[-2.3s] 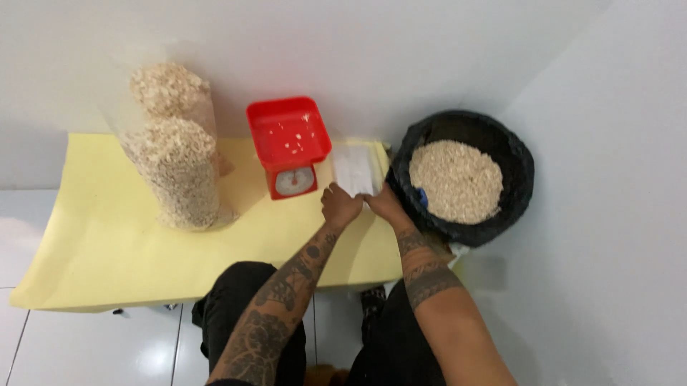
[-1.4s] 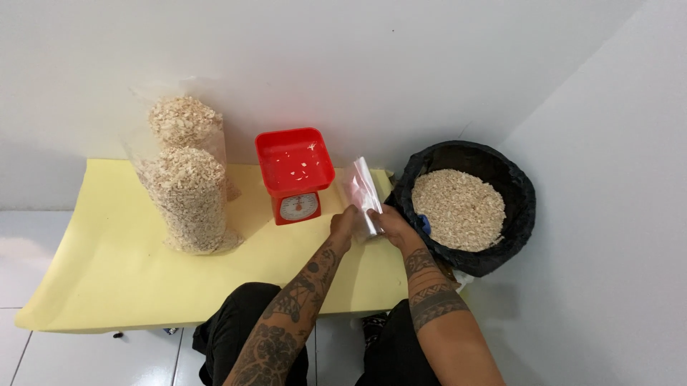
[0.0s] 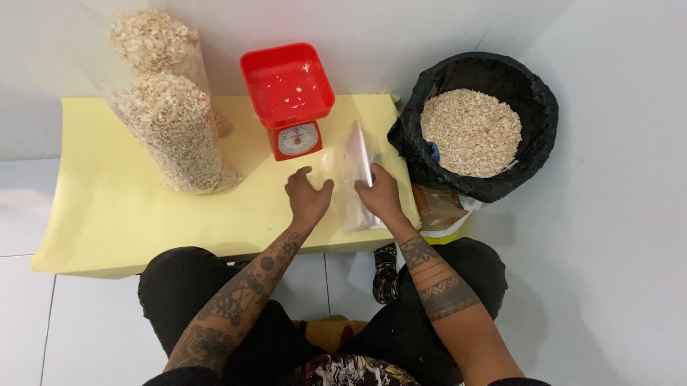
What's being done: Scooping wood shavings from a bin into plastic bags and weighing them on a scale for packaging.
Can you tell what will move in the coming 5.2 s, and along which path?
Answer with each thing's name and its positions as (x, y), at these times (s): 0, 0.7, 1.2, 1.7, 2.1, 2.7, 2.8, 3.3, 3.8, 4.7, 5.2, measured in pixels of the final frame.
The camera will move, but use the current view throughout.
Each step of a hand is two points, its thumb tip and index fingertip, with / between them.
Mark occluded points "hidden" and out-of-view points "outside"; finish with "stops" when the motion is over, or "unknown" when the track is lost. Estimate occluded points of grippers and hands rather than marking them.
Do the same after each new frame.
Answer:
stack of clear plastic bags: (357, 180) (327, 202) (327, 201) (321, 197) (320, 197) (335, 191) (346, 184) (321, 203) (299, 212) (324, 204) (295, 194)
left hand: (330, 184)/(310, 171) (298, 188)/(295, 181) (304, 186)/(305, 173) (307, 181)/(306, 170) (309, 185)/(300, 169) (322, 176)/(312, 165) (325, 176)/(313, 165) (287, 173)/(292, 176) (254, 200)/(249, 191) (284, 188)/(289, 184) (264, 180)/(264, 176)
right hand: (358, 183)/(367, 183) (316, 208)/(332, 193) (325, 181)/(330, 182) (322, 195)/(320, 190) (332, 176)/(323, 181) (337, 181)/(356, 168) (353, 169)/(374, 156) (286, 208)/(293, 178) (264, 232)/(257, 205) (342, 195)/(374, 172) (336, 188)/(353, 165)

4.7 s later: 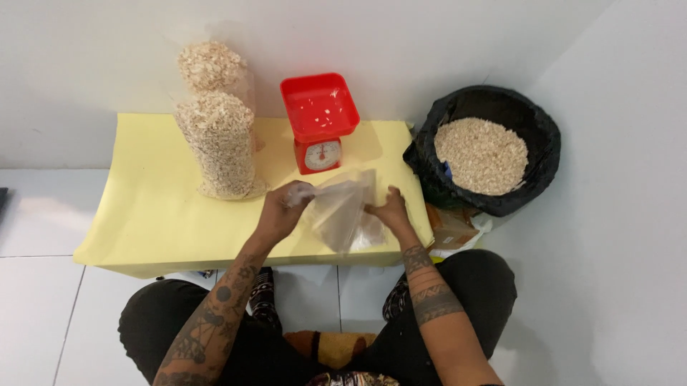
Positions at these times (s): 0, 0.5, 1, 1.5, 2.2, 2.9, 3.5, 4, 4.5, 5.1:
stack of clear plastic bags: (346, 212) (323, 198) (324, 207) (334, 195) (337, 195) (337, 187) (338, 192) (333, 215) (327, 213) (333, 215)
left hand: (313, 193)/(318, 189) (296, 185)/(295, 182) (295, 182)/(301, 180) (290, 174)/(291, 171) (294, 189)/(289, 176) (284, 186)/(283, 178) (293, 190)/(284, 184) (287, 206)/(276, 201) (302, 216)/(273, 195) (302, 205)/(303, 189)
right hand: (361, 207)/(391, 188) (356, 200)/(371, 181) (362, 221)/(356, 202) (366, 200)/(371, 184) (371, 201)/(379, 191) (382, 196)/(387, 195) (388, 190)/(394, 187) (382, 204)/(391, 198) (341, 210)/(358, 188) (343, 210)/(362, 195)

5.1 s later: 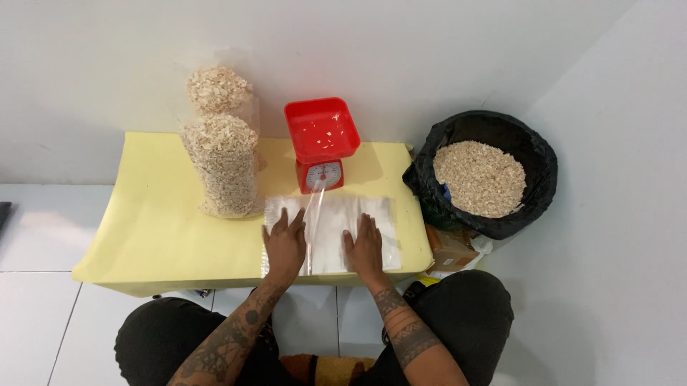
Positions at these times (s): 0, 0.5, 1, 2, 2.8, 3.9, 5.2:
stack of clear plastic bags: (331, 234) (331, 234) (331, 234) (331, 234) (331, 234) (332, 235) (351, 235)
single clear plastic bag: hidden (344, 197) (343, 137) (326, 118) (329, 144) stops
left hand: (303, 225)/(304, 210) (330, 207)/(333, 183) (321, 154)/(277, 125) (288, 118)/(282, 82) (287, 127)/(274, 118) (287, 254)/(267, 244) (334, 235)/(315, 218)
right hand: (344, 231)/(362, 217) (356, 203)/(358, 186) (372, 132)/(373, 135) (365, 116)/(366, 82) (394, 112)/(387, 105) (323, 262)/(321, 255) (346, 229)/(352, 227)

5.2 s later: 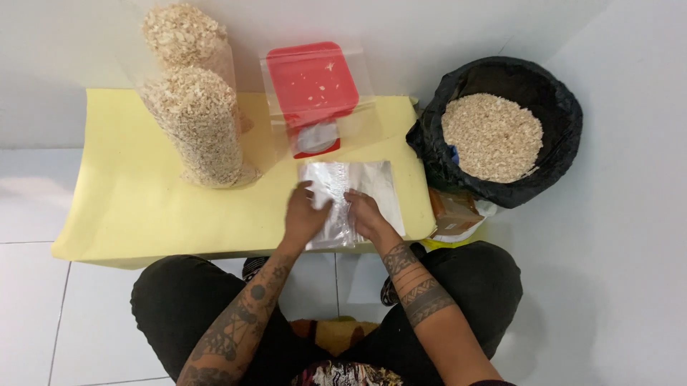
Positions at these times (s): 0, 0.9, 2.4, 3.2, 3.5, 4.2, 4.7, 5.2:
stack of clear plastic bags: (349, 202) (344, 200) (342, 210) (361, 202) (354, 195) (365, 181) (386, 188) (385, 150)
left hand: (331, 203)/(309, 183) (306, 205)/(309, 204) (310, 205)/(305, 202) (341, 213)/(347, 201) (334, 212)/(341, 201) (351, 211)/(348, 198) (377, 200)/(371, 193) (365, 182)/(340, 170)
right hand: (343, 194)/(350, 191) (324, 195)/(318, 197) (339, 201)/(335, 193) (363, 202)/(365, 174) (361, 204)/(361, 188) (373, 202)/(375, 180) (387, 213)/(409, 187) (400, 175)/(409, 164)

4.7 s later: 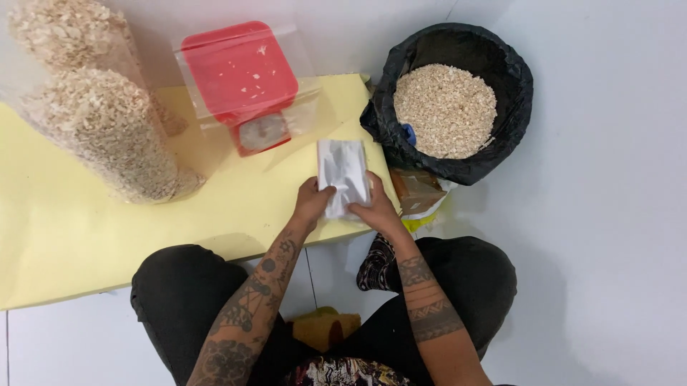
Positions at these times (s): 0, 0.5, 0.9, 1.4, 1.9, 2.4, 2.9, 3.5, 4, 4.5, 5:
stack of clear plastic bags: (342, 177) (339, 134) (333, 111) stops
single clear plastic bag: (251, 94) (251, 94) (251, 94) (251, 94) (275, 142) (316, 206) (276, 181) (275, 167) (291, 182) (334, 159) (324, 146)
left hand: (337, 189)/(331, 181) (320, 172)/(293, 162) (275, 146)/(256, 142) (289, 163)/(285, 157) (307, 217)/(303, 210) (298, 179)/(295, 181) (277, 155)/(267, 149) (239, 159)/(235, 161) (286, 180)/(264, 147) (250, 156)/(277, 169) (243, 159)/(239, 147)
right hand: (347, 203)/(368, 171) (359, 158)/(366, 144) (346, 135)/(361, 122) (335, 108)/(325, 123) (326, 159)/(324, 141) (302, 168)/(288, 151) (284, 163)/(281, 127) (340, 131)/(349, 116) (317, 168)/(307, 158) (392, 135)/(396, 123) (388, 138)/(385, 117)

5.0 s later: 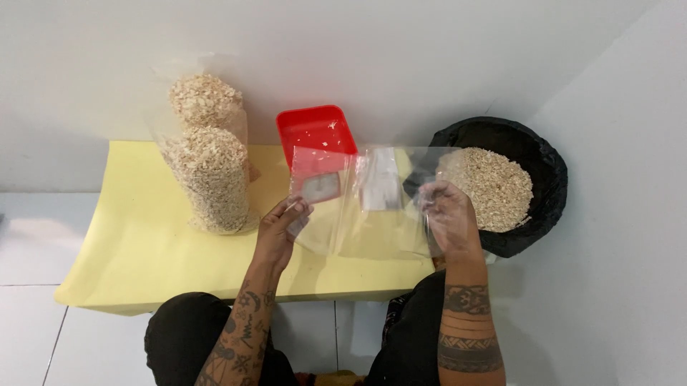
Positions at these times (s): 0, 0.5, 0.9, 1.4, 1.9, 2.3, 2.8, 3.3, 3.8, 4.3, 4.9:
single clear plastic bag: (374, 202) (361, 195) (356, 205) (322, 241) (365, 236) (375, 237) (381, 235) (389, 227) (395, 229) (393, 232) (392, 234)
blue plastic scoop: (448, 204) (448, 204) (448, 204) (448, 204) (448, 204) (448, 204) (448, 204) (450, 204) (488, 181) (448, 195) (468, 185)
left hand: (302, 206)/(299, 196) (289, 210)/(281, 194) (268, 202)/(275, 208) (335, 223)/(320, 211) (323, 244)/(341, 202) (327, 262)/(348, 208) (374, 213)/(386, 177) (388, 209)/(397, 183) (386, 208)/(400, 185) (386, 207)/(399, 185) (391, 207)/(401, 183)
right hand: (428, 203)/(427, 185) (427, 198)/(424, 184) (421, 192)/(420, 177) (344, 232)/(337, 207) (409, 232)/(393, 202) (416, 252)/(402, 203) (450, 188)/(458, 177) (456, 204)/(455, 201) (498, 196)/(497, 189) (454, 205)/(452, 210) (490, 200)/(487, 192)

